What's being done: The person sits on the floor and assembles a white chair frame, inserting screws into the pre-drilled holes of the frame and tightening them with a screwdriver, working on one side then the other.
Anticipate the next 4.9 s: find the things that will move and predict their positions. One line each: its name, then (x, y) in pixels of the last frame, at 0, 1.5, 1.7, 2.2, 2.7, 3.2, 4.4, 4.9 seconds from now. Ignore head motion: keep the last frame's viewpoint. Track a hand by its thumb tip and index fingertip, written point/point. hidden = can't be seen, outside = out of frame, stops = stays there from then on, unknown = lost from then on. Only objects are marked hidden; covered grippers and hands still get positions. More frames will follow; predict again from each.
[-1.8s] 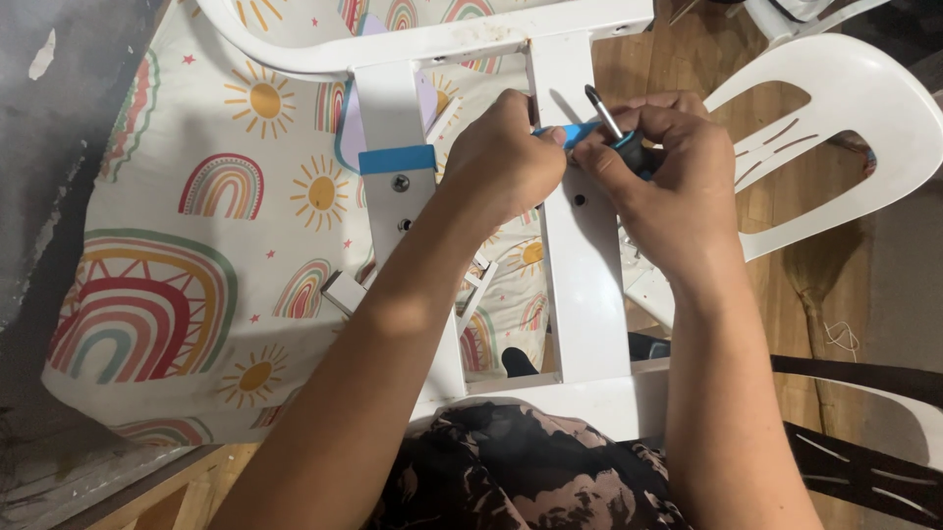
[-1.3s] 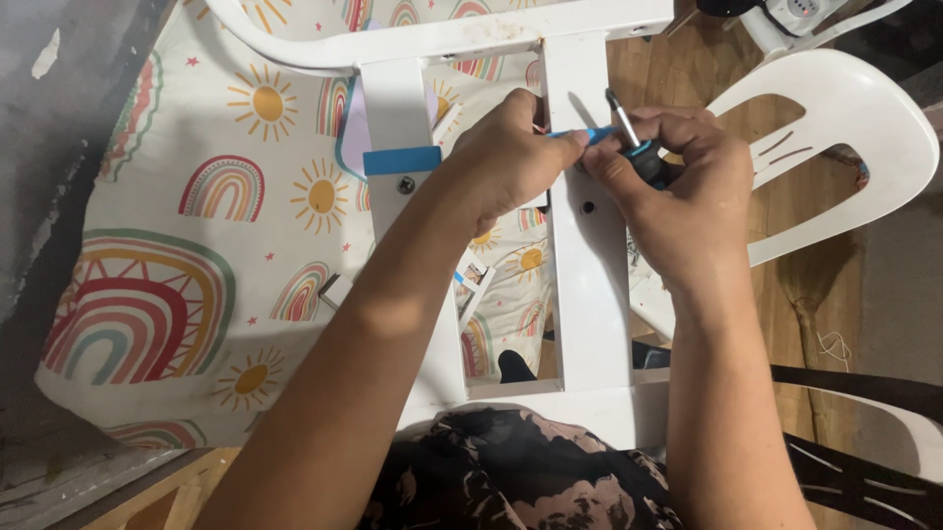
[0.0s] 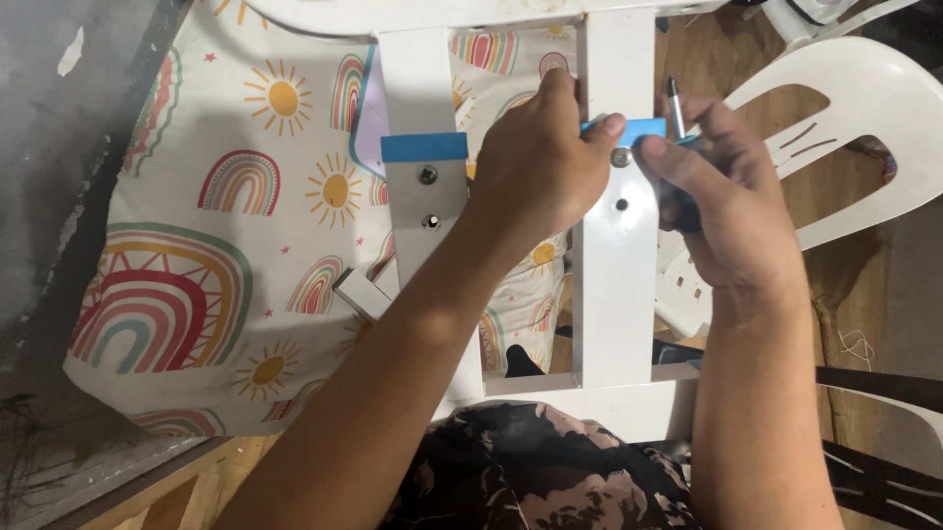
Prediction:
stubby black and blue screwdriver: (684, 143) (691, 145) (706, 143) (714, 146) (693, 154) (665, 173) (715, 153) (686, 160)
left hand: (617, 120)/(566, 83) (616, 121)/(566, 118) (618, 122)/(572, 120) (621, 121)/(567, 116) (613, 120)/(560, 121) (612, 87)/(566, 106) (629, 87)/(581, 109) (625, 88)/(581, 112)
right hand: (647, 141)/(656, 117) (631, 154)/(652, 155) (640, 149)/(644, 150) (644, 144)/(646, 148) (632, 164)/(639, 158) (613, 174)/(635, 162) (640, 158)/(654, 133) (615, 170)/(641, 144)

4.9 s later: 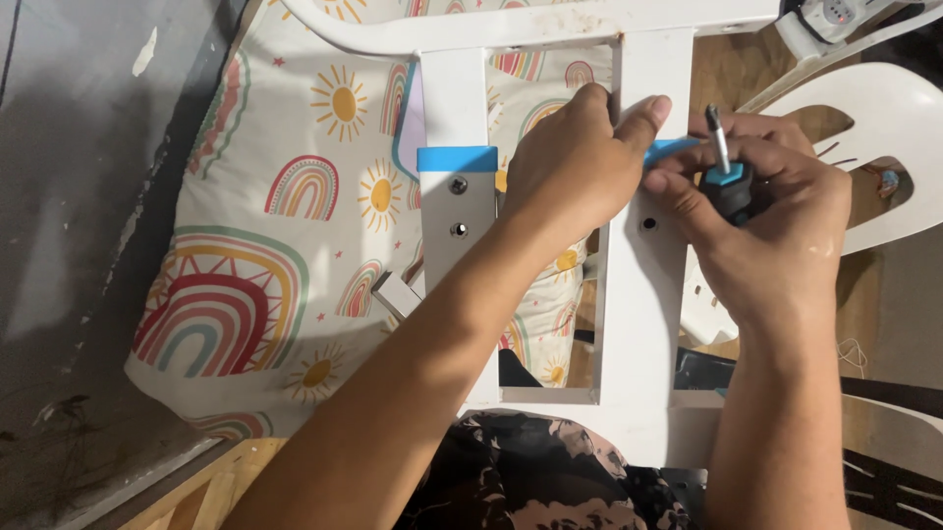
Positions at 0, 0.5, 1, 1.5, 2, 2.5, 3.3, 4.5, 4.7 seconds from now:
white chair frame with blue caps: (645, 262) (644, 263) (646, 258) (648, 260) (650, 264) (658, 287) (667, 309) (638, 266) (648, 279)
stubby black and blue screwdriver: (725, 175) (732, 170) (725, 167) (743, 169) (748, 172) (754, 186) hidden (821, 197) (783, 206)
silver screw: hidden hidden hidden (653, 176) (666, 191) (678, 205) (726, 218) (750, 184) (735, 193)
left hand: (661, 102)/(611, 123) (660, 102)/(607, 122) (660, 93)/(610, 114) (657, 112)/(609, 124) (685, 169)/(615, 123) (674, 156)/(634, 153) (713, 155)/(668, 149) (649, 118)/(611, 129) (677, 131)/(638, 136)
right hand: (653, 182)/(680, 158) (658, 173)/(690, 144) (652, 167)/(676, 155) (666, 162)/(701, 138) (681, 173)/(708, 183) (740, 146)/(725, 152) (736, 243)/(725, 247) (789, 197)/(791, 187) (762, 207)/(758, 203)

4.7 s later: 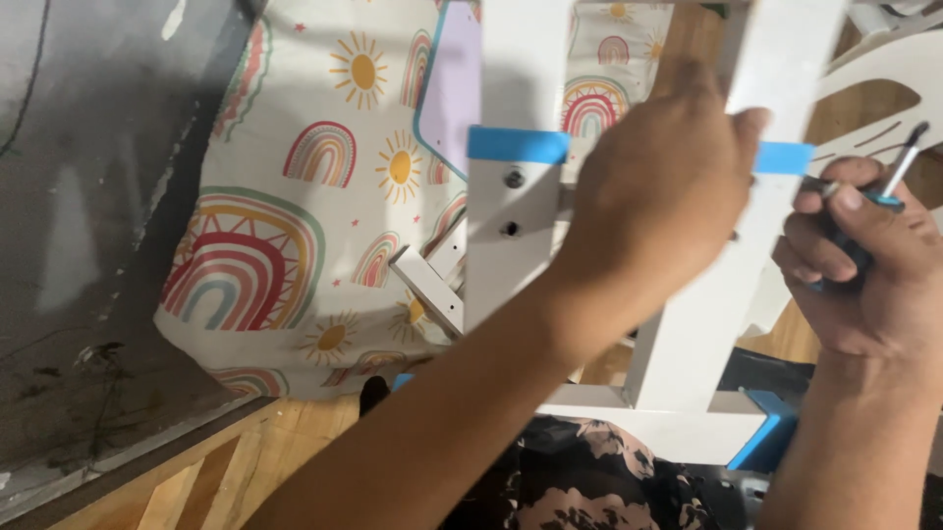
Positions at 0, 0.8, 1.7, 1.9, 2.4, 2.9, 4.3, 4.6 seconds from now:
white chair frame with blue caps: (710, 280) (712, 286) (687, 255) (688, 249) (686, 254) (689, 256) (676, 246) (683, 253)
stubby black and blue screwdriver: (880, 203) (889, 206) (799, 159) (798, 149) (787, 146) (796, 154) (752, 153) (763, 159)
silver screw: (819, 187) (796, 195) (692, 162) (691, 156) hidden hidden (678, 155) (678, 158)
left hand: (760, 115)/(711, 119) (766, 111)/(714, 115) (680, 104)/(633, 125) (685, 106)/(638, 115) (696, 132)/(642, 113) (704, 124)/(645, 107) (671, 144)/(626, 114) (676, 149)/(636, 116)
right hand: (852, 204)/(848, 199) (822, 202)/(819, 203) (716, 158)/(722, 156) (713, 148)/(722, 146) (719, 149)/(722, 163) (720, 151)/(734, 156) (699, 159)/(691, 151) (699, 160)/(695, 152)

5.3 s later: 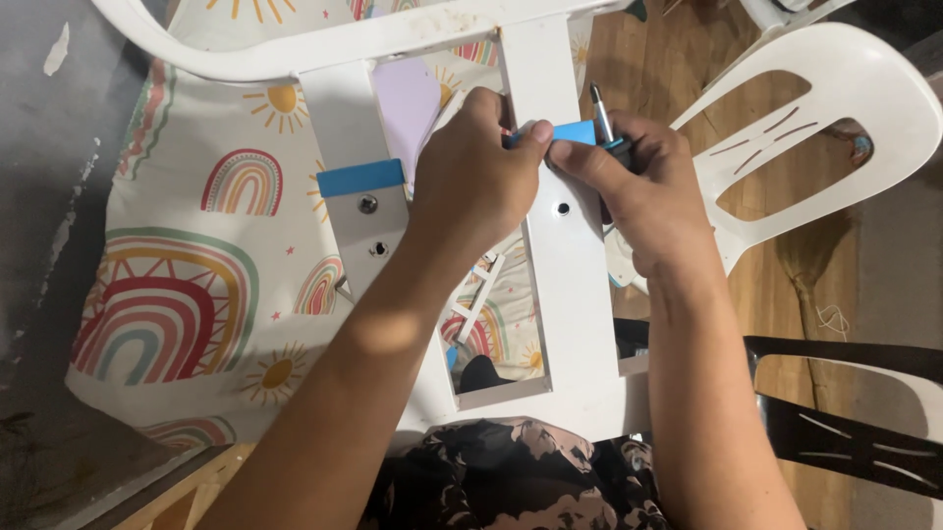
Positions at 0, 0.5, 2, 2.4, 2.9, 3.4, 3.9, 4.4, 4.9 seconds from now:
white chair frame with blue caps: (569, 247) (572, 249) (576, 253) (599, 247) (607, 239) (545, 233) (480, 245) (533, 208) (490, 206)
stubby black and blue screwdriver: (614, 144) (619, 147) (624, 157) (653, 166) (652, 178) (773, 227) (588, 246) (563, 250) (624, 279)
left hand: (545, 125)/(507, 129) (551, 161)/(518, 120) (576, 163)/(544, 125) (601, 163)/(560, 134) (604, 157)/(568, 131) (521, 150)/(488, 144) (490, 186)/(500, 165) (525, 203)/(527, 187) (481, 207)/(487, 207)
right hand: (564, 155)/(565, 147) (575, 159)/(569, 149) (610, 150)/(590, 180) (620, 155)/(607, 179) (613, 186)/(613, 175) (745, 239)/(733, 240) (547, 250)/(571, 256) (519, 258)/(550, 173) (624, 242)/(625, 250)

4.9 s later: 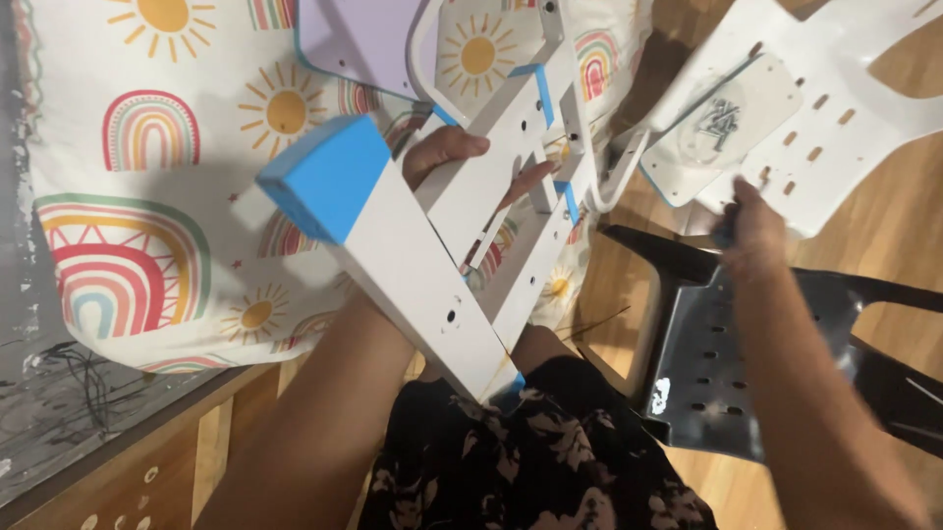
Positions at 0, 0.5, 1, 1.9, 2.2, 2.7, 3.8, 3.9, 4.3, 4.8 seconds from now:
white chair frame with blue caps: (489, 165) (489, 188) (522, 199) (473, 202) (385, 296) (74, 393) (214, 250) (249, 246) (204, 266) (214, 259)
stubby black and blue screwdriver: (725, 228) (744, 151) (729, 150) (667, 144) (682, 131) (379, 118) (279, 130) (307, 151) (298, 171) (295, 155)
small silver screw fastener: hidden hidden hidden (612, 107) (588, 88) outside (152, 105) (186, 114) (171, 122) (171, 117)
left hand: (473, 169)/(485, 166) (475, 184)/(517, 184) (509, 188)/(547, 174) (424, 199)/(458, 170) (325, 285)/(393, 225) outside/(15, 39) (185, 319)/(243, 148) (217, 317)/(282, 157) (171, 341)/(239, 175) (171, 336)/(248, 154)
right hand: (739, 177)/(738, 188) (720, 159)/(730, 164) (700, 152)/(710, 145) (613, 115)/(619, 104) (598, 98)/(618, 81) (183, 36)/outside (174, 119)/(175, 77) (215, 141)/(225, 100) (179, 131)/(259, 167) (179, 143)/(189, 109)

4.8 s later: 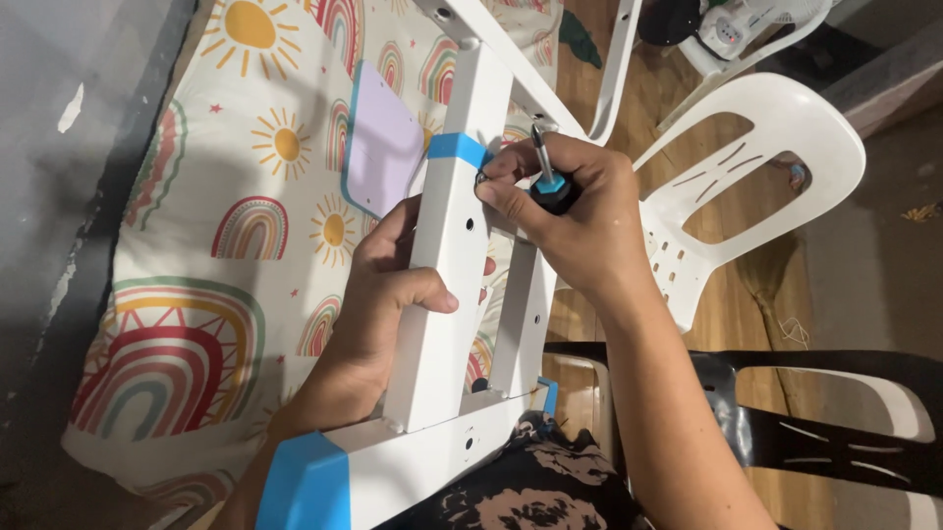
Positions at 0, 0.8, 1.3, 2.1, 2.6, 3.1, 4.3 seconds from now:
stubby black and blue screwdriver: (550, 184) (527, 190) (524, 201) (522, 212) (512, 208) (517, 206) (507, 201)
small silver screw fastener: (480, 178) (462, 178) (465, 190) (462, 183) (465, 186) hidden hidden
left hand: (440, 302)/(465, 208) (474, 292)/(424, 197) (455, 303)/(444, 216) (442, 299)/(442, 211) (444, 298)/(444, 215) (456, 299)/(457, 211) (462, 302)/(458, 217)
right hand: (480, 189)/(491, 174) (465, 187)/(479, 184) (480, 201)/(485, 188) (478, 199)/(480, 179) (469, 197)/(490, 181) (475, 187)/(501, 201) (481, 181)/(500, 199)

